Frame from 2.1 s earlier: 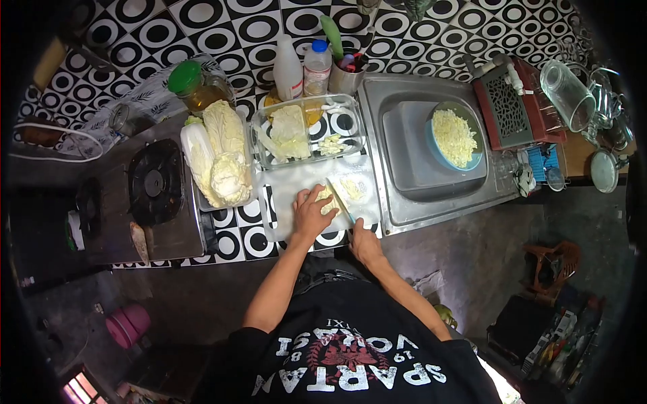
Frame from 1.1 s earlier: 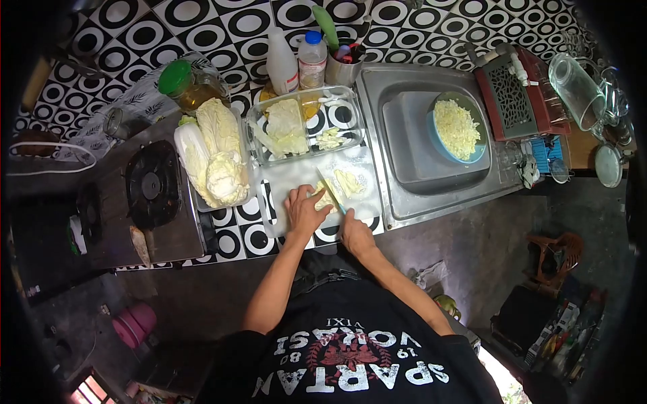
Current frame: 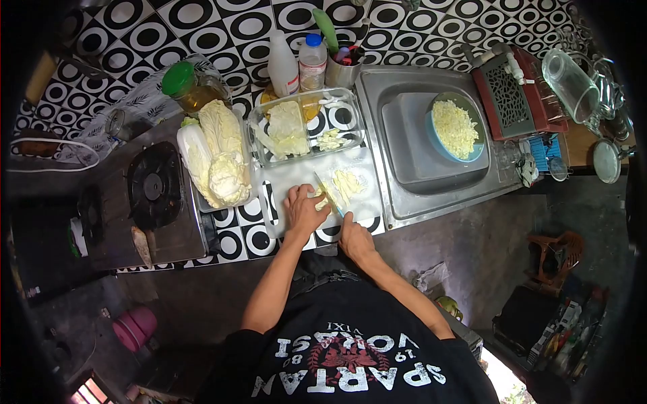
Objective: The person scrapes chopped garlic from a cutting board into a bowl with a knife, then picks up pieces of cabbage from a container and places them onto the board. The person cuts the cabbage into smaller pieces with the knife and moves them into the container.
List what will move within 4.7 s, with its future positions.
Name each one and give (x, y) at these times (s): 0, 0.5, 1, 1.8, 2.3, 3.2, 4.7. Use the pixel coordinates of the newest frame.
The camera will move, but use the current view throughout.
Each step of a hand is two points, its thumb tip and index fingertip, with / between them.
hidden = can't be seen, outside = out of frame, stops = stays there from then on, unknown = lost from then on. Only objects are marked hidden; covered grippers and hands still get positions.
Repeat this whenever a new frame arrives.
kitchen knife with blue handle: (332, 199) (326, 190) (339, 197) (329, 203) (329, 202) (327, 209) (323, 211)
pale cabbage leaf piece: (321, 197) (322, 196) (323, 197) (320, 200) (321, 200) (318, 206) (315, 213)
left hand: (328, 208)/(323, 197) (329, 209)/(324, 199) (327, 209)/(323, 197) (324, 210)/(321, 203) (326, 208)/(321, 201) (319, 212)/(317, 204) (315, 215)/(312, 209)

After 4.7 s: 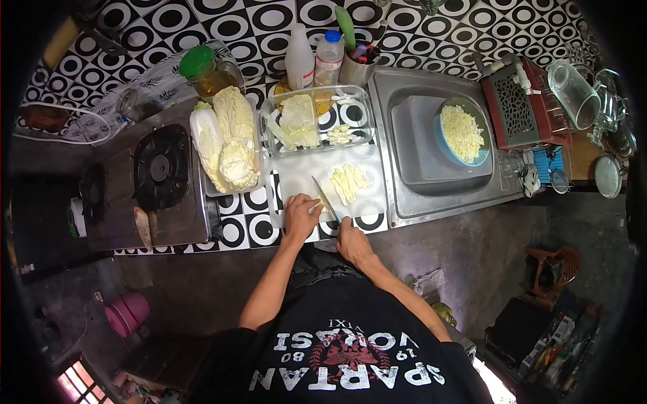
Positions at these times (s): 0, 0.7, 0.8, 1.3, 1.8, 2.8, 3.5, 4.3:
kitchen knife with blue handle: (329, 204) (326, 202) (329, 204) (324, 205) (320, 206) (410, 183) (424, 183) (432, 177)
pale cabbage leaf piece: (320, 206) (321, 203) (320, 204) (318, 208) (319, 205) (351, 179) (356, 174) (352, 133)
left hand: (320, 208)/(318, 202) (320, 206)/(317, 204) (320, 207)/(318, 202) (318, 212)/(315, 205) (314, 210)/(314, 210) (366, 188)/(330, 180) (358, 178)/(351, 169) (348, 135)/(351, 116)
right hand: (340, 239)/(347, 228) (335, 237)/(344, 224) (341, 240)/(349, 228) (336, 241)/(343, 229) (331, 243)/(339, 231) (409, 209)/(413, 208) (428, 205)/(429, 203) (433, 201)/(435, 199)

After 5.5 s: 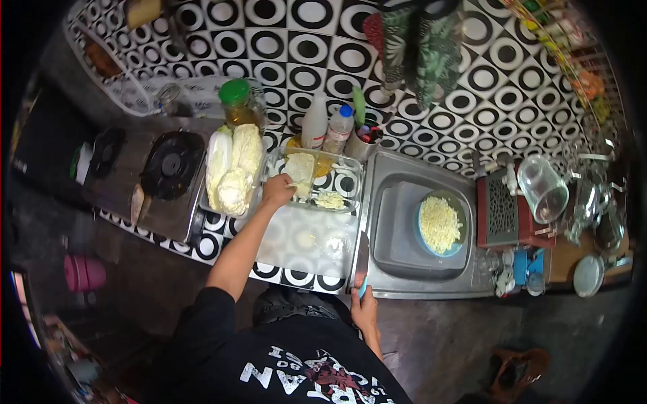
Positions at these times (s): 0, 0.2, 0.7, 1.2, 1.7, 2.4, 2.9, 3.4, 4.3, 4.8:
kitchen knife with blue handle: (362, 266) (357, 267) (347, 273) (345, 268) (349, 264) (354, 257) (328, 254) (324, 258) (332, 253) (342, 249)
small cabbage leaf piece: (293, 186) (287, 180) (286, 178) (287, 180) (285, 184) (305, 241) (284, 233) (262, 238) (301, 238) (308, 237)
left hand: (295, 190)/(290, 185) (294, 185)/(289, 179) (294, 179)/(292, 175) (291, 181)/(289, 176) (288, 182)/(285, 176) (300, 238)/(299, 231) (278, 231)/(279, 225) (254, 236)/(257, 230) (296, 242)/(293, 229) (305, 240)/(299, 236)
right hand: (355, 290)/(360, 290) (348, 291)/(353, 290) (336, 295)/(344, 291) (333, 291)/(340, 291) (342, 289)/(348, 287) (354, 281)/(358, 279) (328, 279)/(334, 278) (316, 281)/(318, 284) (327, 276)/(330, 276) (336, 270)/(340, 271)

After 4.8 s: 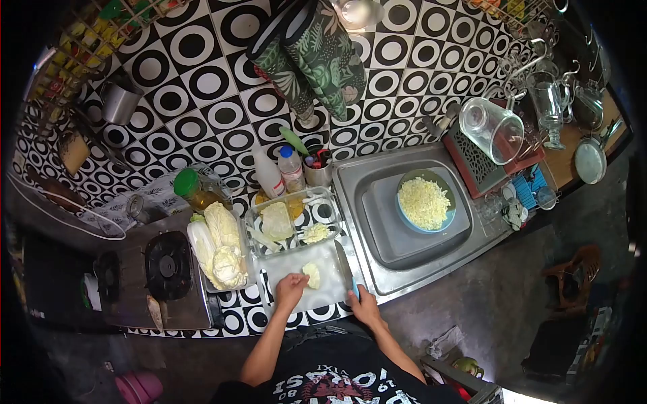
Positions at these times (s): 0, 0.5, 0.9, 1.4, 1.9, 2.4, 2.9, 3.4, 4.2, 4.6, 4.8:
kitchen knife with blue handle: (347, 271) (337, 269) (321, 282) (315, 283) (317, 284) (317, 285) (316, 285) (315, 285) (315, 285) (309, 279) (315, 284)
right hand: (350, 292)/(355, 290) (343, 292)/(349, 291) (335, 302)/(338, 300) (332, 307)/(335, 299) (335, 308)/(337, 300) (332, 313)/(335, 301) (332, 308)/(335, 303) (327, 313)/(333, 302) (327, 308)/(332, 300) (324, 299)/(327, 294) (332, 308)/(334, 303)

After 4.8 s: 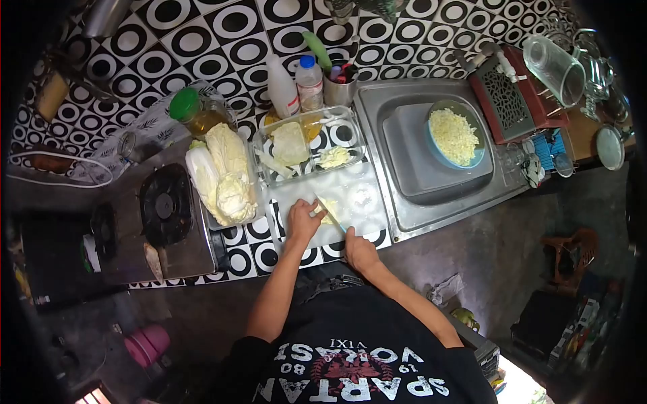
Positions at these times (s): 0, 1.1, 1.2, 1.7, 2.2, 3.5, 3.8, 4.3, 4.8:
kitchen knife with blue handle: (332, 216) (337, 221) (339, 221) (348, 219) (329, 219) (338, 215) (325, 218) (322, 218) (317, 215)
left hand: (325, 213)/(316, 203) (328, 219)/(316, 201) (328, 220)/(316, 201) (326, 218)/(315, 201) (319, 216)/(312, 205) (319, 215)/(312, 205) (317, 221)/(313, 213) (316, 222)/(315, 219) (315, 223)/(315, 220)
right hand: (350, 243)/(353, 238) (355, 251)/(360, 244) (357, 252)/(361, 245) (365, 255)/(370, 247) (345, 254)/(351, 242) (350, 249)/(356, 240) (337, 247)/(344, 243) (335, 253)/(341, 245) (334, 245)/(337, 241)

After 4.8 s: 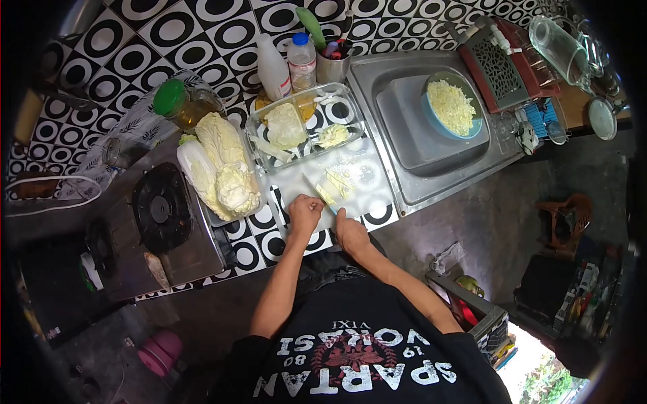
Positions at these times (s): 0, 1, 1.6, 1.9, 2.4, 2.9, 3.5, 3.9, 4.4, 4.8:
kitchen knife with blue handle: (321, 197) (390, 174) (406, 172) (409, 163) (413, 162) (423, 158) (422, 170) (410, 186) (396, 193) (393, 206)
small cabbage leaf piece: (329, 194) (333, 182) (331, 180) (333, 180) (332, 137) (348, 129) (332, 136) stops
white cabbage stalk piece: (271, 150) (271, 150) (271, 150) (271, 150) (271, 150) (271, 150) (271, 150) (279, 148) (281, 144) (282, 141)
left hand: (320, 206)/(320, 202) (341, 187)/(321, 182) (338, 185)/(324, 176) (335, 186)/(326, 176) (334, 143)/(329, 133) (342, 136)/(341, 122) (313, 141)/(303, 135) (288, 155)/(281, 151) (271, 151)/(272, 142) (275, 150)/(272, 140)
right hand: (342, 225)/(344, 221) (406, 198)/(409, 194) (423, 190)/(423, 186) (425, 181)/(428, 178) (428, 180)/(431, 178) (434, 178)/(436, 177) (434, 190)/(436, 187) (420, 210)/(427, 208) (401, 223)/(405, 216) (394, 236)/(400, 226)

